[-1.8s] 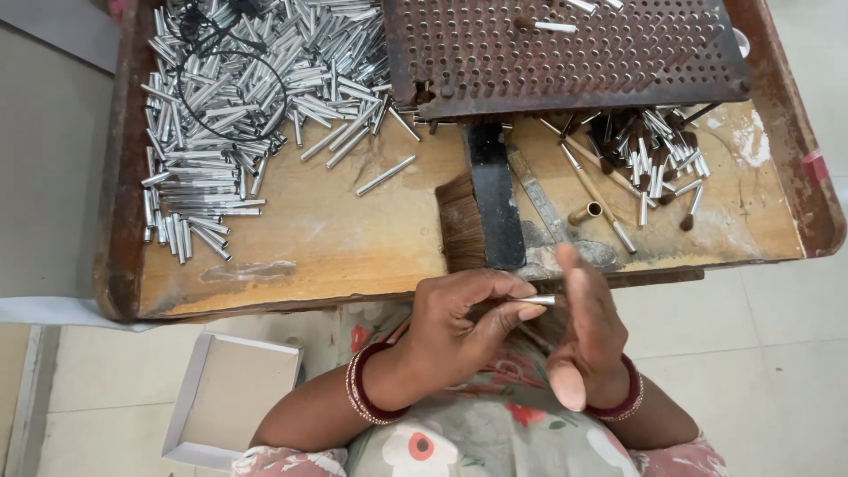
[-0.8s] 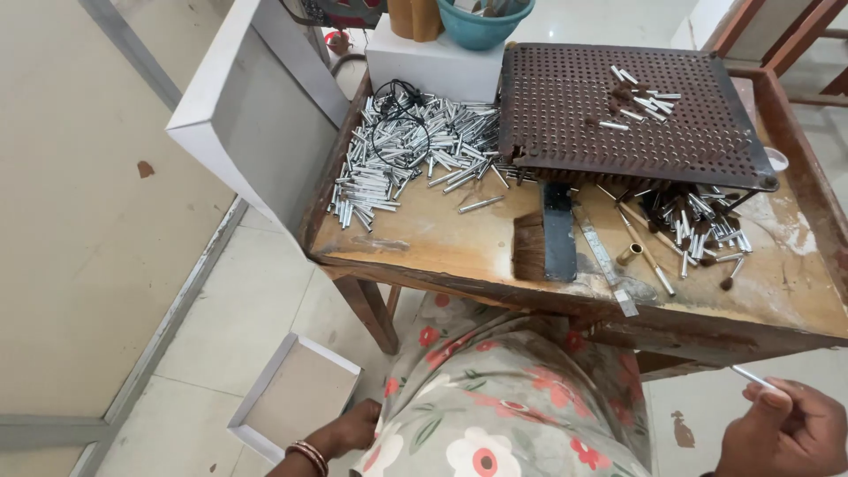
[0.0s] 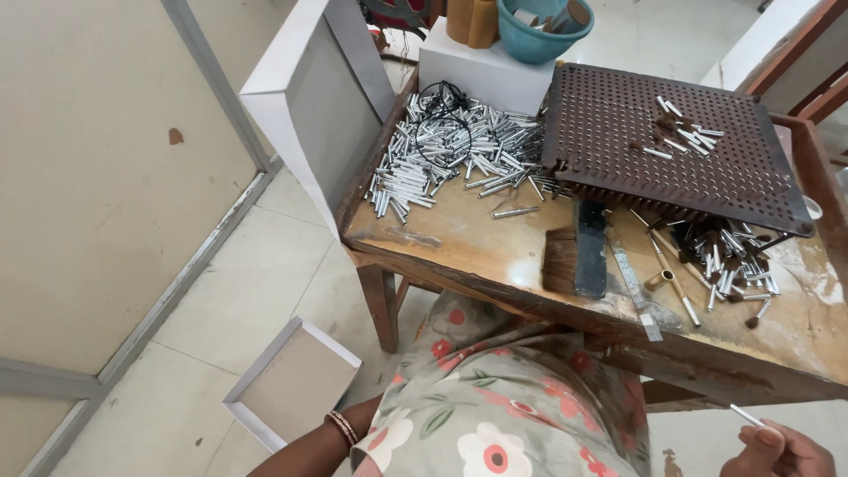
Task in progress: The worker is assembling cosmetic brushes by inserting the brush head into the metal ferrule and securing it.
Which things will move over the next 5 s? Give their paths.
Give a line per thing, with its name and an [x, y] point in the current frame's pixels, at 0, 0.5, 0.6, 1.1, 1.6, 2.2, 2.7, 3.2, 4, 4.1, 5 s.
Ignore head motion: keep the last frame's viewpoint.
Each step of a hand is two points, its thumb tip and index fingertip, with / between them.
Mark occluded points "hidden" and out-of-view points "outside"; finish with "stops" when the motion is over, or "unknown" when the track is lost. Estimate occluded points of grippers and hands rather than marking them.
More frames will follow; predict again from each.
silver ferrule with brown bristles: [749, 416] [777, 416] [781, 417] [766, 410] [744, 404] [614, 311] [576, 297] [574, 296] [614, 324] [618, 341] [606, 355]
wooden stick with metal tips: [674, 282] [674, 282] [674, 282] [674, 282] [674, 282] [674, 282] [745, 292] [631, 335] [677, 304] stops
left hand: [409, 407]/[421, 398] [406, 426]/[411, 417] [401, 427]/[403, 419] [382, 401]/[379, 395] [419, 337]/[421, 329] [618, 322]/[617, 312] [576, 303]/[574, 293] [567, 297]/[570, 293] [608, 322]/[615, 317] [615, 335]/[622, 327] [597, 318]/[594, 334]
right hand: [760, 436]/[757, 437] [793, 451]/[788, 444] [797, 449]/[792, 446] [776, 434]/[772, 435] [756, 418]/[760, 420] [716, 330]/[734, 319] [742, 325]/[759, 320] [644, 364]/[654, 354] [644, 350]/[656, 329] [619, 365]/[633, 346] [608, 371]/[623, 369]

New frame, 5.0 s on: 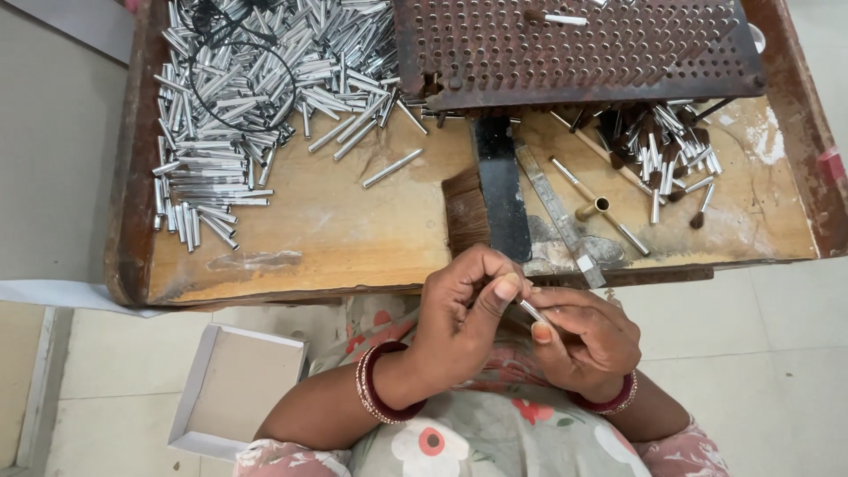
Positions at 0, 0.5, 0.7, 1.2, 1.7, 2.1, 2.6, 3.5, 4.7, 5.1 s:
silver ferrule with brown bristles: [530, 310] [541, 288] [550, 294] [605, 310] [599, 311] hidden hidden hidden hidden hidden
tuft of brown bristles: hidden hidden hidden hidden hidden hidden hidden [528, 273] [569, 295] [618, 215]
left hand: [510, 277]/[511, 290] [540, 309]/[547, 308] [546, 314]/[562, 320] [569, 355]/[558, 330] [566, 359]/[545, 337] [452, 298]/[428, 248] [408, 273]/[386, 226] [473, 277]/[466, 253] [565, 299]/[559, 310] [614, 239]/[626, 139]
right hand: [536, 322]/[551, 310] [522, 357]/[521, 342] [534, 364]/[540, 338] [619, 324]/[621, 315] [613, 323]/[612, 311] [635, 242]/[643, 234] [486, 288]/[489, 275] [539, 276]/[549, 261] [563, 313]/[574, 300] [637, 207]/[637, 208]

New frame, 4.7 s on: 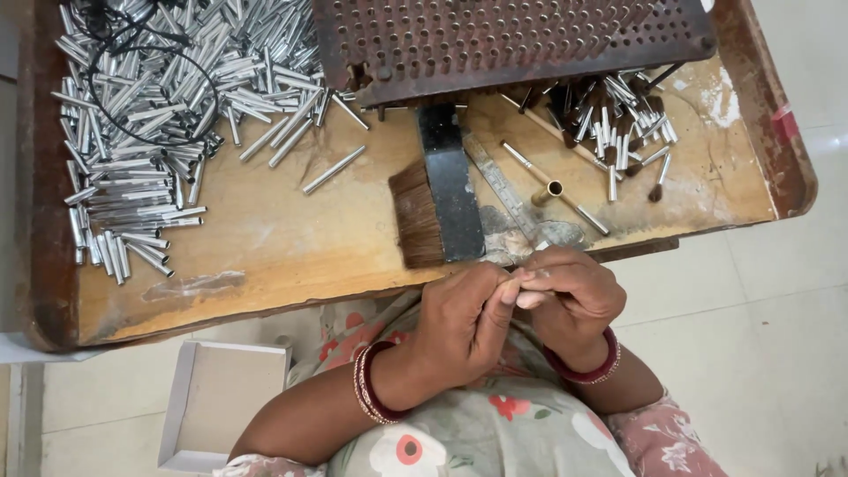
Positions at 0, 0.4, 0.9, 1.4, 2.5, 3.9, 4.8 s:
small brass cup: [547, 193] [547, 193] [560, 190] [572, 187] [560, 191] [534, 190] [534, 190]
tuft of brown bristles: [518, 277] [563, 187] hidden hidden hidden [541, 263] [580, 231]
left hand: [511, 283]/[508, 294] [558, 214]/[554, 111] [535, 208]/[577, 130] [494, 222]/[468, 154] [388, 200]/[374, 199] [535, 264]/[534, 269] [275, 134]/[265, 117]
right hand: [515, 295]/[526, 280] [581, 177]/[581, 178] [571, 197]/[572, 183] [546, 196]/[586, 142] [534, 202]/[564, 182] [540, 287]/[551, 255] [601, 232]/[597, 231]

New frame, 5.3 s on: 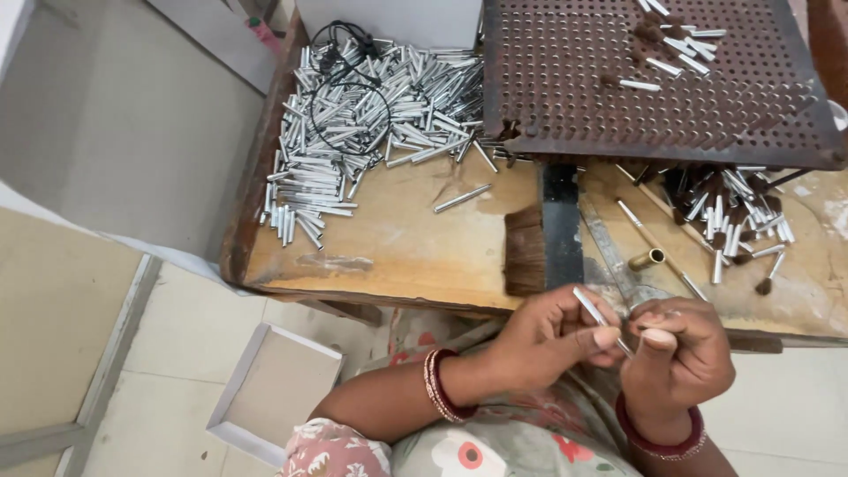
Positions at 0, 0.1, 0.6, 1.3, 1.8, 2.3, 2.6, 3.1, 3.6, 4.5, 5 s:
wooden stick with metal tips: [661, 250] [661, 250] [661, 250] [661, 250] [661, 250] [661, 250] [661, 250] [661, 250] [639, 341] [670, 255] [670, 255]
tuft of brown bristles: [637, 326] [641, 329] [635, 342] [627, 355] [634, 349] hidden hidden hidden hidden hidden hidden
silver ferrule: [615, 338] [618, 347] [610, 336] [611, 346] [603, 341] [608, 345] [615, 350] [586, 295] [529, 267] [594, 341] [605, 354]
short empty silver ferrule: [587, 303] [585, 314] hidden hidden hidden hidden [576, 332] [423, 221] stops
left hand: [599, 317]/[604, 309] [606, 339]/[617, 333] [586, 340]/[595, 325] [581, 339]/[588, 323] [581, 338]/[583, 323] [589, 350]/[592, 335] [551, 333]/[566, 321] [586, 314]/[589, 302] [525, 277]/[530, 267] [595, 350]/[596, 337] [583, 335]/[589, 330]
right hand: [656, 327]/[652, 324] [662, 329]/[657, 328] [654, 339]/[651, 332] [627, 352]/[646, 345] [634, 372]/[659, 336] [618, 419]/[648, 320] [618, 347]/[635, 338] [642, 318]/[655, 307] [665, 345]/[678, 341] [606, 359]/[617, 336] [602, 368]/[619, 356]

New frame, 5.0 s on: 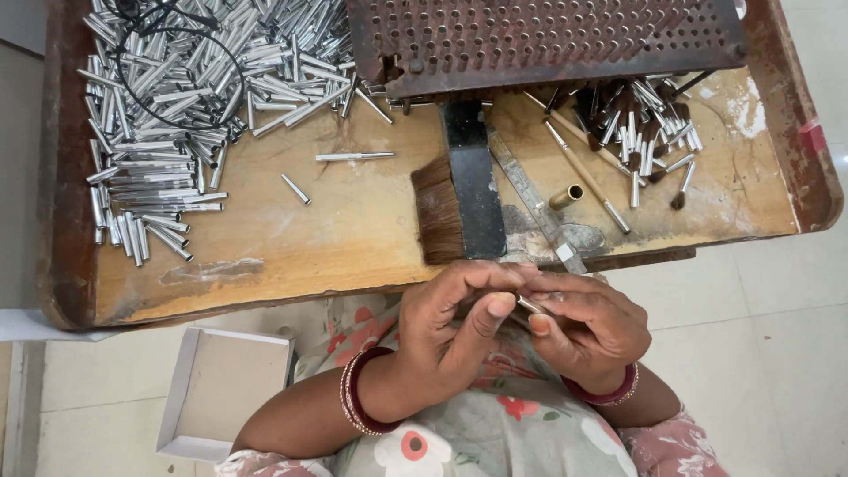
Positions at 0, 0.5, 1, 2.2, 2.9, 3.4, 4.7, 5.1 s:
silver ferrule: [531, 306] [523, 308] [524, 299] [597, 263] hidden hidden hidden hidden
tuft of brown bristles: hidden hidden hidden hidden hidden hidden [505, 234] [515, 269]
left hand: [505, 296]/[511, 286] [493, 288]/[498, 291] [531, 316]/[547, 309] [536, 349]/[513, 335] [353, 273]/[339, 199] [430, 267]/[430, 229] [449, 258]/[440, 230] [506, 272]/[499, 276]
right hand: [531, 317]/[547, 298] [528, 317]/[544, 304] [535, 348]/[553, 331] [607, 276]/[620, 273] [467, 281]/[472, 266] [455, 244]/[462, 237] [512, 237]/[520, 230] [514, 280]/[530, 261]

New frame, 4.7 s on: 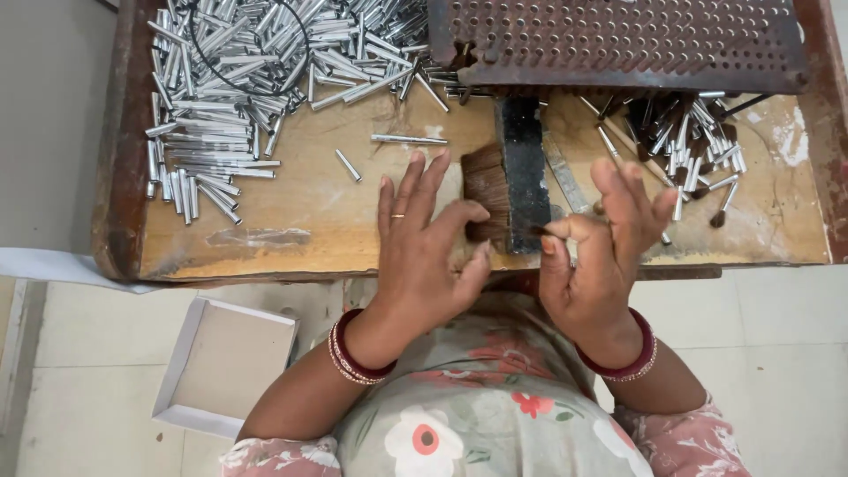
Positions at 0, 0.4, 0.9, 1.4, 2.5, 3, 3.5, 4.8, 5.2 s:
small brass cup: [616, 203] [616, 203] [616, 203] [616, 203] [616, 203] [633, 196] [625, 195] [618, 199] [618, 199]
tuft of brown bristles: [541, 231] [553, 265] [557, 275] [632, 241] hidden hidden hidden [623, 259] [599, 262]
left hand: [482, 249]/[476, 221] [546, 267]/[537, 271] [534, 271]/[530, 277] [569, 309]/[554, 301] [609, 228]/[650, 131] [454, 189]/[438, 183] [465, 191]/[451, 186] [613, 253]/[605, 259] [595, 259]/[591, 268]
right hand: [549, 234]/[556, 229] [549, 276]/[566, 259] [578, 282]/[599, 246] [644, 244]/[642, 247] [601, 246]/[662, 178] [596, 206]/[621, 193] [594, 206]/[622, 196] [650, 268]/[632, 263] [590, 265]/[605, 256]

